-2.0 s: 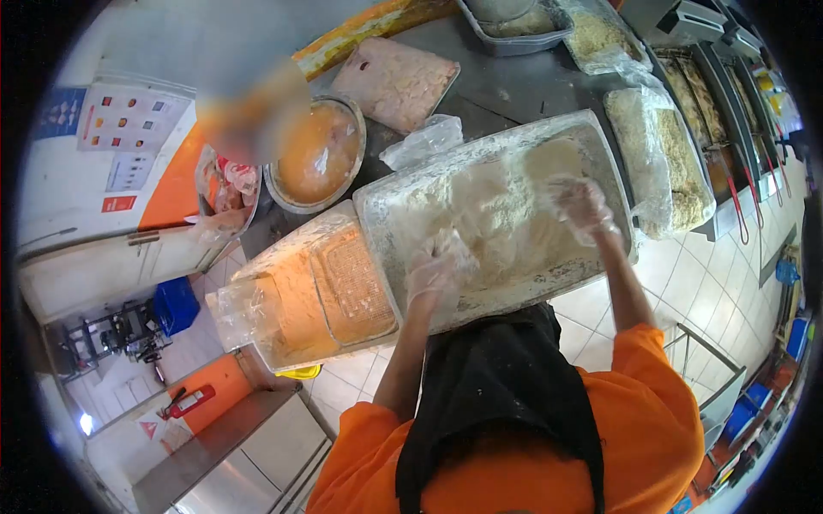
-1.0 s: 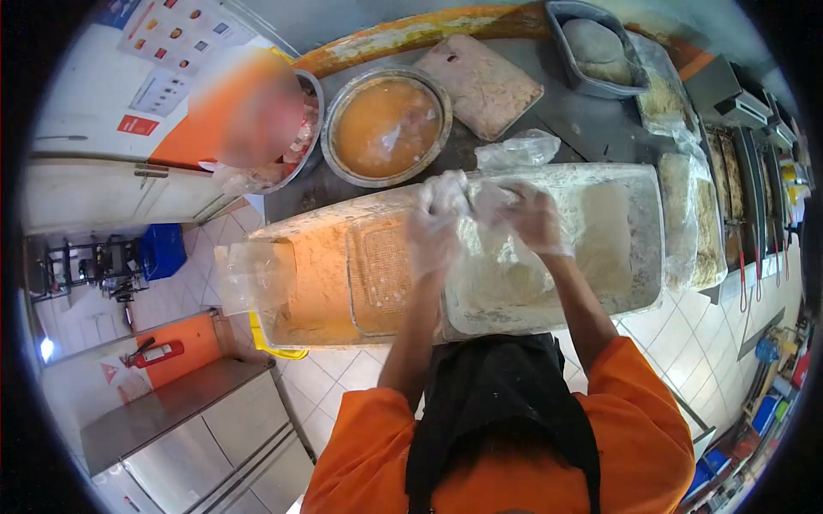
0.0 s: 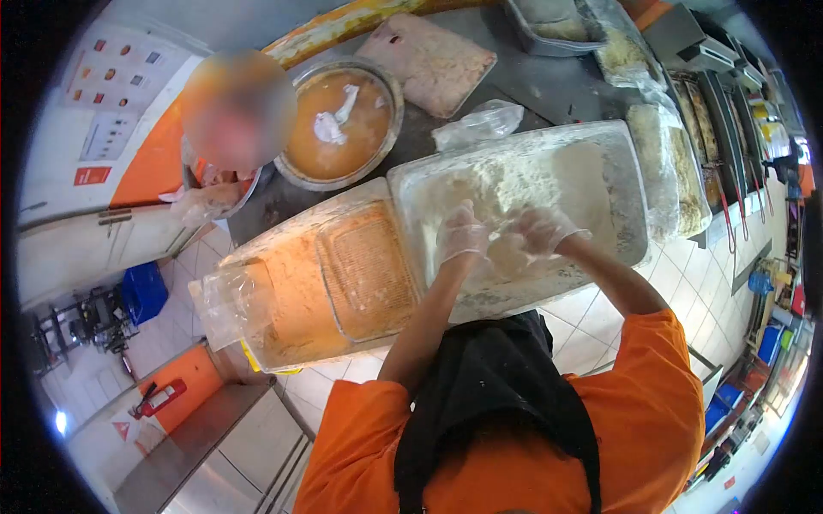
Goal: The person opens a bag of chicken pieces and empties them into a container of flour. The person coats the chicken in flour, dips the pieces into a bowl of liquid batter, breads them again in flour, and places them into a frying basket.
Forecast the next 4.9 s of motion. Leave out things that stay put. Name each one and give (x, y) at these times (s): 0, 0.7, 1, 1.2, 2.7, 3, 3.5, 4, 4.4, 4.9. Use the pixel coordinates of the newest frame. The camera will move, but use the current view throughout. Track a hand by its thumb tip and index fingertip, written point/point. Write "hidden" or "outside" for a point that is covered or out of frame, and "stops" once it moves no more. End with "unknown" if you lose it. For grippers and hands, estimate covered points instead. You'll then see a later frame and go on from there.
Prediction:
round metal strainer: (338, 123) (338, 123) (338, 123) (338, 123) (336, 124) (312, 139) (309, 137) (324, 127) (337, 109) (348, 107)
batch of chicken pieces: hidden hidden hidden hidden (331, 125) (312, 133) (312, 131) (323, 121) (342, 112) (342, 111)
small floured chicken piece: hidden (504, 234) (487, 214) (524, 205) hidden hidden hidden hidden hidden hidden
left hand: (479, 224)/(472, 210) (499, 237)/(491, 231) (496, 219)/(482, 214) (530, 211)/(518, 208) (329, 309)/(317, 287) (295, 332)/(294, 323) (301, 333)/(291, 324) (305, 332)/(295, 324) (301, 332)/(291, 324) (298, 335)/(291, 326)
right hand: (523, 242)/(510, 226) (585, 218)/(586, 207) (567, 200)/(571, 198) (546, 201)/(551, 204) (325, 81)/(318, 71) (271, 111)/(273, 108) (277, 113)/(274, 109) (288, 89)/(289, 86) (357, 42)/(362, 38) (406, 88)/(401, 93)

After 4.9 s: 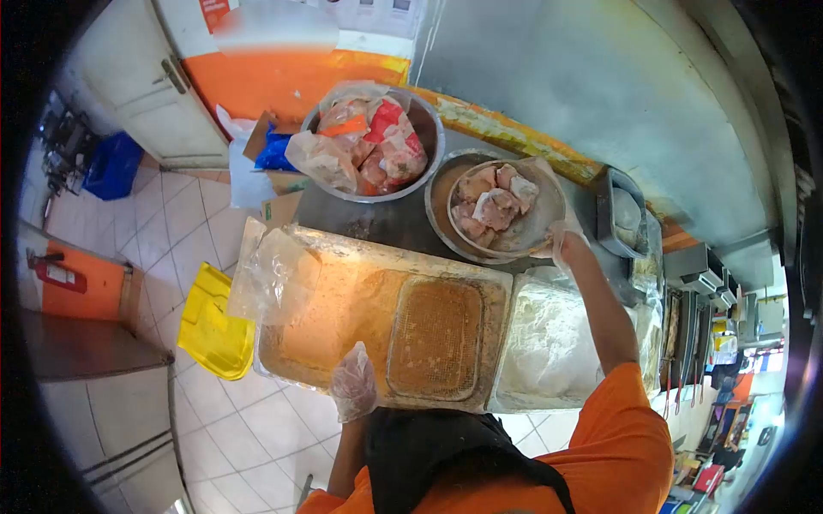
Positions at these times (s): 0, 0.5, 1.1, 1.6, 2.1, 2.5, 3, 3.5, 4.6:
round metal strainer: (507, 207) (509, 197) (515, 193) (518, 203) (658, 107) (523, 221) (529, 190) (602, 341) (658, 329)
batch of chicken pieces: (492, 203) (500, 194) (508, 200) (510, 200) (648, 104) (521, 217) (520, 183) (600, 337) (555, 354)
left hand: (367, 361)/(359, 347) (367, 356)/(357, 347) (367, 363)/(358, 359) (366, 364)/(358, 362) (366, 368)/(363, 374) (363, 367)/(360, 371) (364, 364)/(361, 369) (371, 368)/(365, 373) (372, 366)/(368, 374)
right hand: (550, 225)/(543, 225) (526, 218)/(520, 211) (537, 231)/(534, 220) (555, 229)/(551, 215) (667, 190)/(662, 166) (546, 235)/(540, 219) (539, 226)/(544, 226) (649, 343)/(655, 321) (695, 278)/(699, 268)

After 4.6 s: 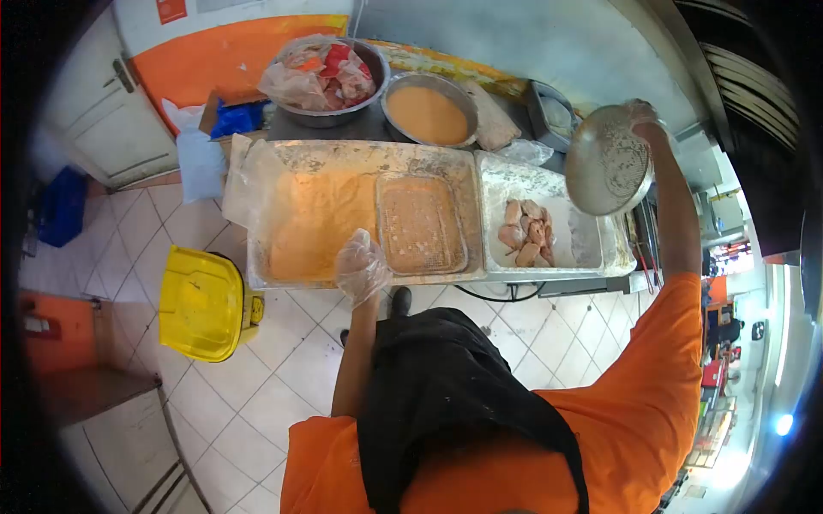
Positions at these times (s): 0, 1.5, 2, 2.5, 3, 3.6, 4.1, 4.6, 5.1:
round metal strainer: (608, 161) (462, 111) stops
left hand: (370, 241)/(369, 250) (474, 204)/(462, 195) (501, 200)/(494, 203) (516, 206)/(512, 208) (501, 190)/(496, 196) (522, 216)/(512, 220) (505, 250)/(507, 233) (516, 224)/(505, 233) (514, 236)/(496, 228)
right hand: (623, 115)/(624, 109) (554, 208)/(550, 205) (529, 204)/(521, 198) (525, 221)/(517, 207) (512, 204)/(504, 200) (530, 210)/(521, 209) (553, 233)/(545, 226) (562, 240)/(552, 232) (545, 215)/(537, 209)

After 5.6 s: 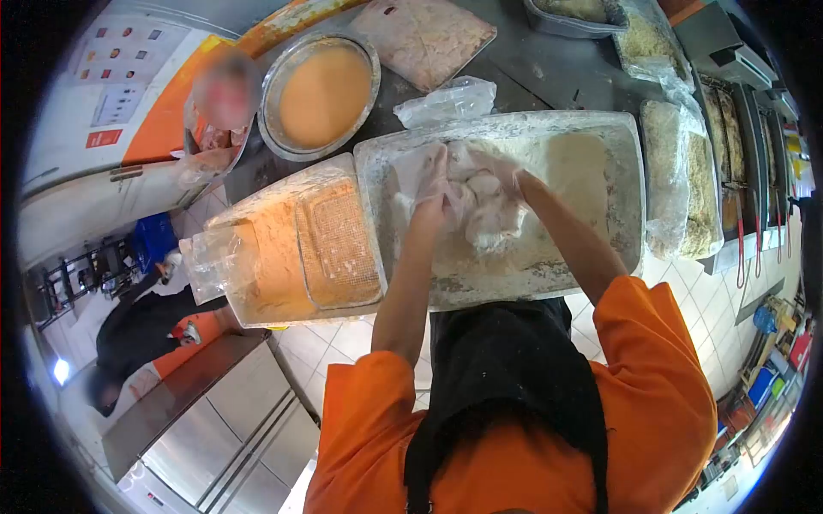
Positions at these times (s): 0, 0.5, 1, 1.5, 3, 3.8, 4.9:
batch of chicken pieces: (476, 199) (478, 228) (489, 216) (495, 232) (486, 230) (490, 222) (501, 197)
left hand: (442, 153)/(443, 155) (471, 206)/(470, 209) (438, 175)/(431, 183) (440, 232)/(435, 205) (462, 229)/(449, 206) (446, 208)/(438, 223) (449, 178)/(431, 175)
right hand: (478, 174)/(472, 160) (499, 217)/(488, 199) (507, 155)/(501, 146) (532, 199)/(528, 192) (484, 254)/(470, 222) (525, 198)/(516, 187) (554, 166)/(550, 154)

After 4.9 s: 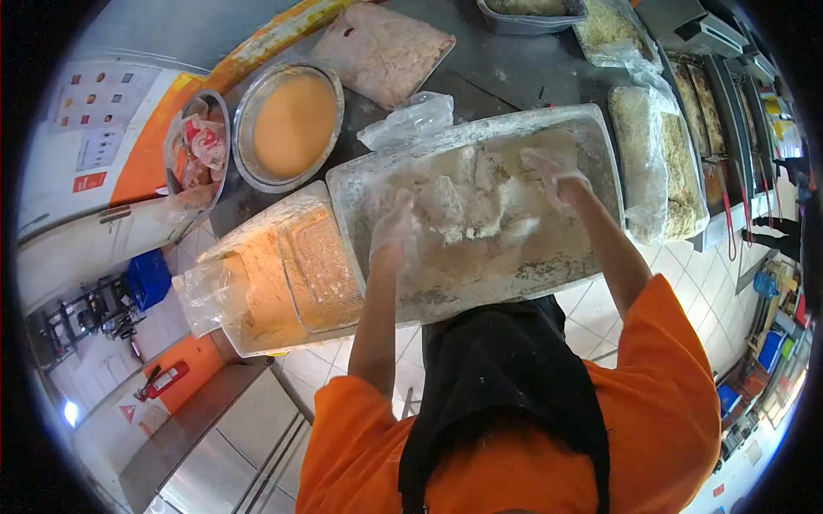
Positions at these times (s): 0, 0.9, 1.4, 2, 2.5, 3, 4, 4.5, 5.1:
batch of chicken pieces: (473, 206) (485, 245) (484, 222) (484, 233) (471, 224) (476, 219) (479, 195) (496, 240) (494, 225)
left hand: (418, 194)/(402, 192) (474, 264)/(464, 220) (438, 198)/(413, 171) (442, 232)/(432, 217) (441, 251)/(440, 238) (472, 220)/(473, 224) (440, 161)/(438, 161) (478, 250)/(468, 213) (429, 191)/(433, 182)
right hand: (524, 168)/(519, 156) (490, 264)/(481, 229) (488, 171)/(485, 161) (519, 200)/(518, 192) (515, 205)/(517, 205) (484, 227)/(475, 228) (491, 157)/(484, 146) (507, 254)/(488, 236) (489, 158)/(485, 160)

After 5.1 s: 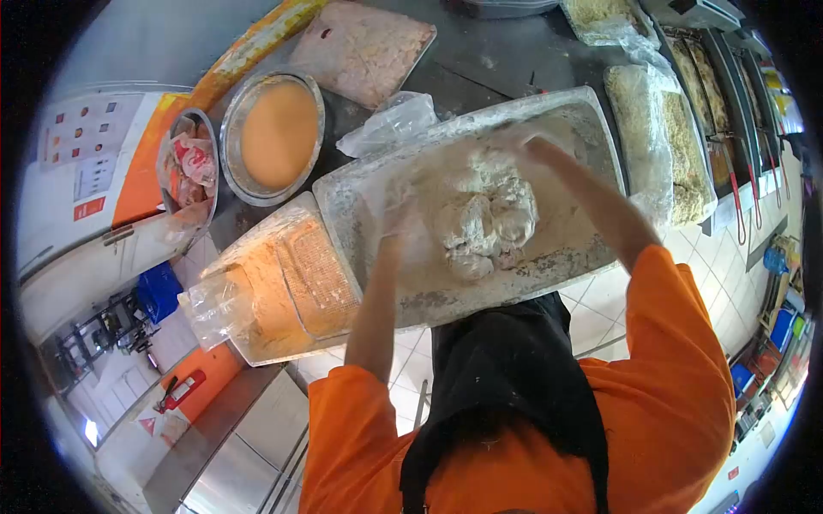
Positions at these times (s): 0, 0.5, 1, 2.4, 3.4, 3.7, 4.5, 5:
batch of chicken pieces: (489, 224) (486, 230) (468, 221) (466, 207) (471, 227) (464, 225) (462, 225) (468, 238)
left hand: (420, 192)/(424, 182) (434, 238)/(425, 221) (450, 241)/(447, 216) (404, 178)/(401, 171) (463, 248)/(442, 215) (412, 199)/(395, 186) (433, 208)/(430, 205) (411, 255)/(423, 218)
right hand: (479, 154)/(475, 155) (524, 194)/(503, 180) (499, 218)/(488, 203) (517, 138)/(522, 138) (460, 233)/(452, 209) (461, 165)/(462, 162) (464, 193)/(462, 183) (530, 214)/(520, 203)

